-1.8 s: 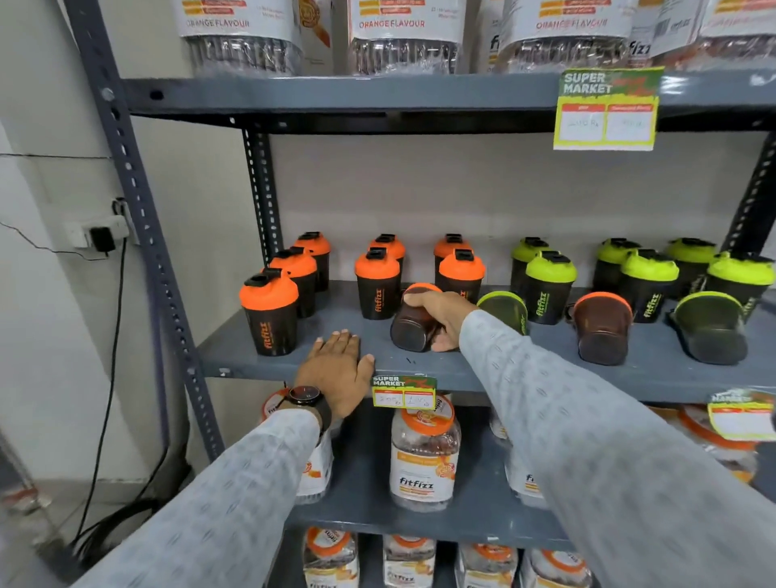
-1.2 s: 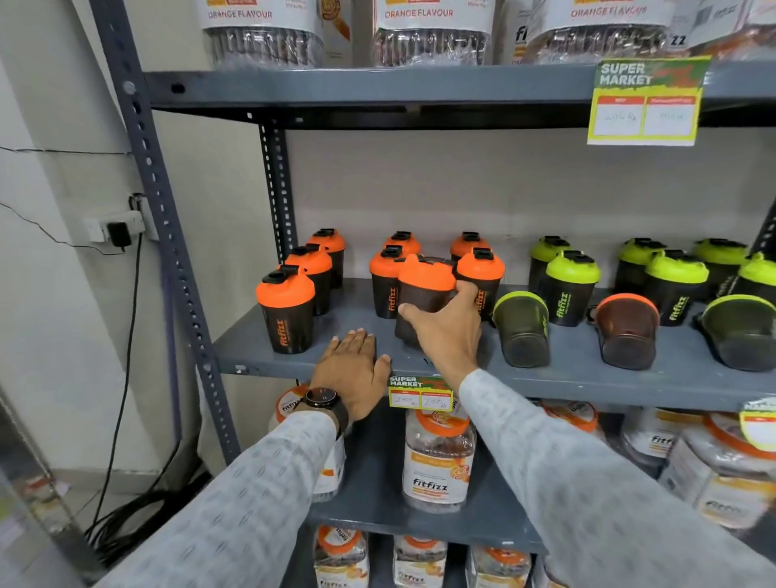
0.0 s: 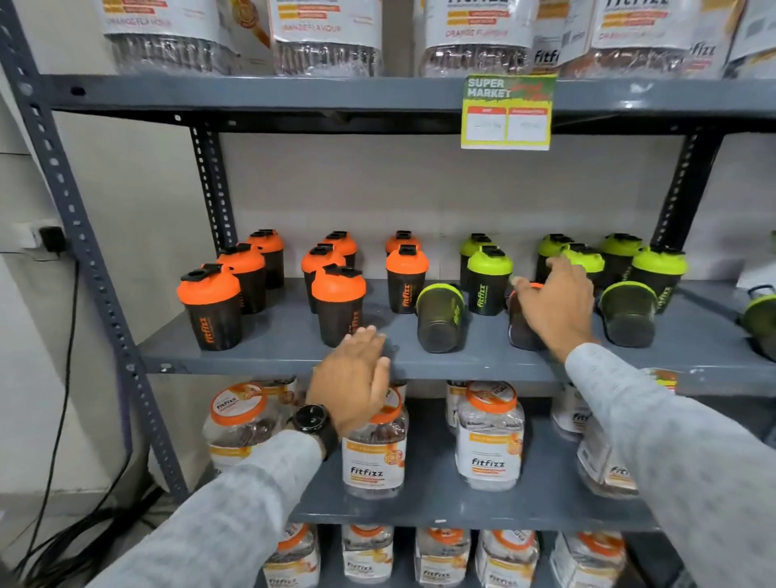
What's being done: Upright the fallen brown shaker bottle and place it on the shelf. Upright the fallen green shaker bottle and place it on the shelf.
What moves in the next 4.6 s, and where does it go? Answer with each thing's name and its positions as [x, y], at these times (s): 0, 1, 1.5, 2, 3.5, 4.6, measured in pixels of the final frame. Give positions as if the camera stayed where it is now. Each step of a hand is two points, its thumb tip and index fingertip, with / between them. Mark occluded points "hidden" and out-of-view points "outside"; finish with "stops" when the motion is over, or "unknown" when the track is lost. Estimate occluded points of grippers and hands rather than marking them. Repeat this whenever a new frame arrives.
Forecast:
brown shaker bottle with orange lid: [526, 318] [527, 297] [417, 270] [387, 296] [390, 317] [390, 317]
dark shaker bottle with green lid: [440, 318] [440, 318] [440, 318] [440, 318] [441, 320] [494, 305]
left hand: [382, 360]/[379, 336] [405, 365]/[391, 340] [323, 359]/[308, 336] [320, 365]/[309, 343] [365, 382]/[356, 354] [366, 379]/[357, 358]
right hand: [519, 282]/[551, 269] [509, 278]/[530, 290] [389, 272]/[440, 263] [357, 310]/[422, 271] [423, 295]/[451, 311] [471, 318]/[519, 292]

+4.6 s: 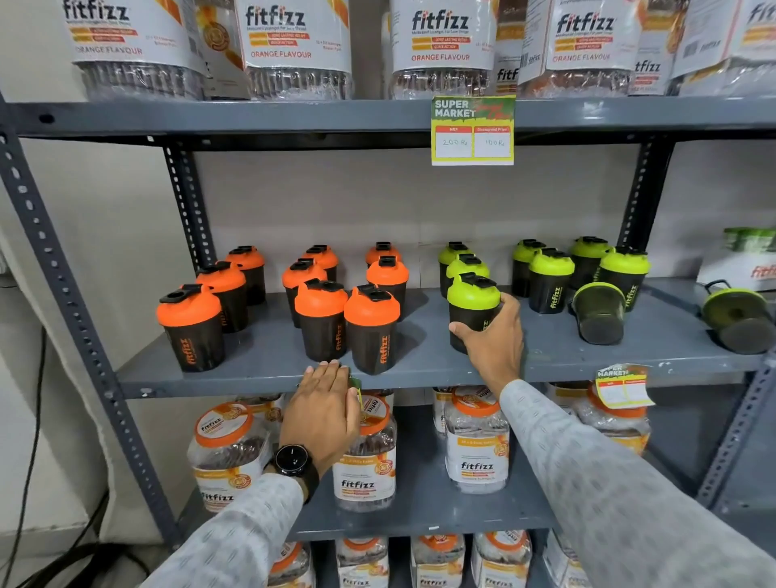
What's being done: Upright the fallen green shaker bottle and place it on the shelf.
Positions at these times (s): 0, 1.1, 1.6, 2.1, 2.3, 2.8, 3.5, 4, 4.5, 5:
dark shaker bottle with green lid: [599, 313] [602, 314] [604, 294] [597, 306] stops
dark shaker bottle with green lid: [740, 319] [740, 319] [740, 319] [740, 319] [740, 319] [720, 325] [696, 316] [680, 299] [671, 305] [665, 309]
left hand: [352, 392]/[342, 370] [562, 343]/[534, 331] [563, 343]/[534, 329] [563, 343]/[533, 329] [562, 343]/[532, 329] [562, 343]/[533, 329] [562, 343]/[533, 328] [562, 343]/[534, 329] [563, 342]/[534, 327] [647, 326]/[586, 303]
right hand: [452, 326]/[496, 298] [604, 290]/[617, 311] [603, 288]/[626, 270] [588, 323]/[628, 282] [601, 311]/[632, 280] [711, 294]/[746, 284] [682, 310]/[745, 302] [660, 309]/[708, 297] [645, 322]/[714, 302] [678, 334]/[715, 298]

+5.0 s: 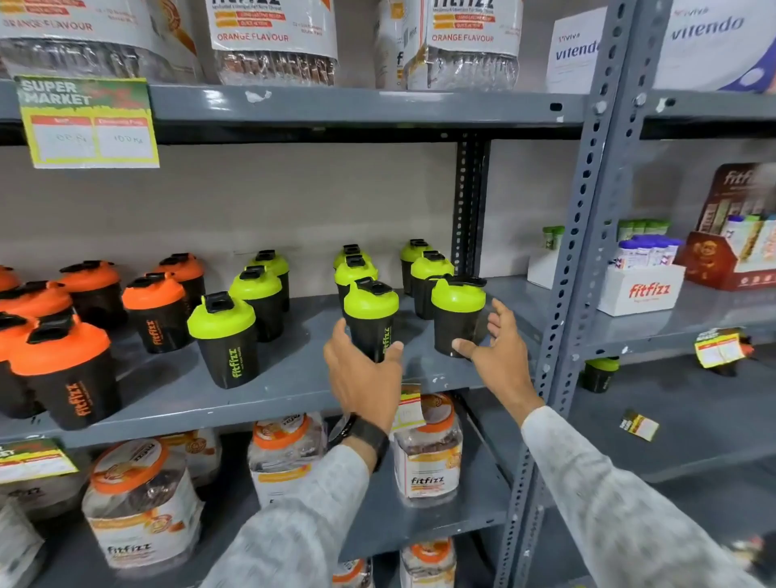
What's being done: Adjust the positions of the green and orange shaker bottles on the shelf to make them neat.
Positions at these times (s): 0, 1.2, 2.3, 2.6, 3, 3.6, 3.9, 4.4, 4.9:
brown shaker bottle with orange lid: [68, 372] [68, 372] [68, 372] [68, 372] [68, 372] [68, 372] [68, 372] [79, 362] [132, 344]
dark shaker bottle with green lid: [226, 339] [226, 339] [226, 339] [226, 339] [226, 339] [226, 339] [226, 339] [223, 339] [248, 333]
left hand: [399, 344]/[344, 321] [401, 339]/[336, 323] [401, 334]/[347, 321] [401, 335]/[348, 322] [401, 336]/[349, 324] [284, 357]/[242, 349] [135, 390]/[38, 398] [125, 381]/[38, 374] [158, 368]/[100, 347]
right hand: [452, 346]/[492, 304] [440, 341]/[496, 308] [438, 337]/[480, 315] [437, 338]/[481, 315] [437, 339]/[482, 316] [412, 352]/[438, 337] [266, 374]/[294, 343] [195, 368]/[249, 332] [219, 364]/[270, 336]

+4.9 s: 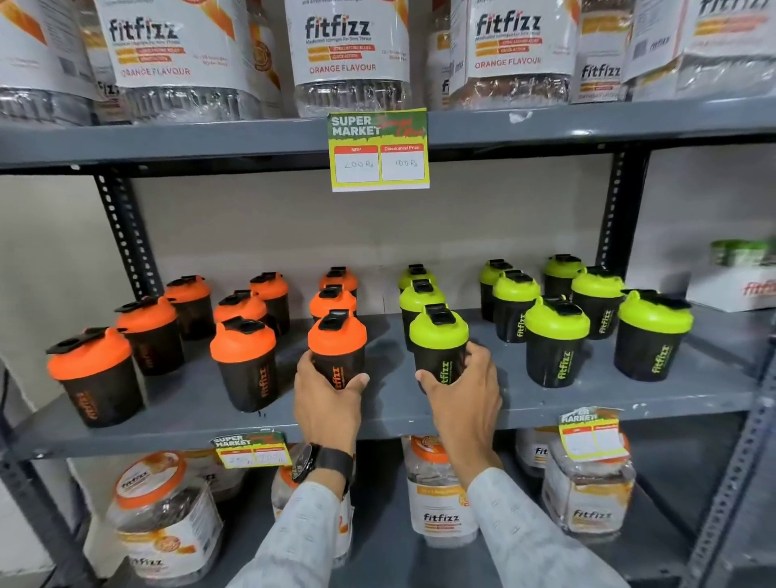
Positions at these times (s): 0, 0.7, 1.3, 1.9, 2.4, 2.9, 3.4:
brown shaker bottle with orange lid: [246, 363] [246, 363] [246, 363] [246, 363] [239, 360] [209, 361] [204, 362]
left hand: [365, 374]/[314, 352] [359, 377]/[307, 356] [328, 405]/[281, 381] [132, 420]/[80, 403] [122, 401]/[56, 371] [117, 401]/[58, 374] [116, 402]/[56, 373]
right hand: [418, 374]/[464, 349] [416, 375]/[460, 348] [438, 393]/[479, 355] [247, 423]/[275, 378] [223, 401]/[271, 338] [187, 394]/[236, 358] [182, 393]/[231, 364]

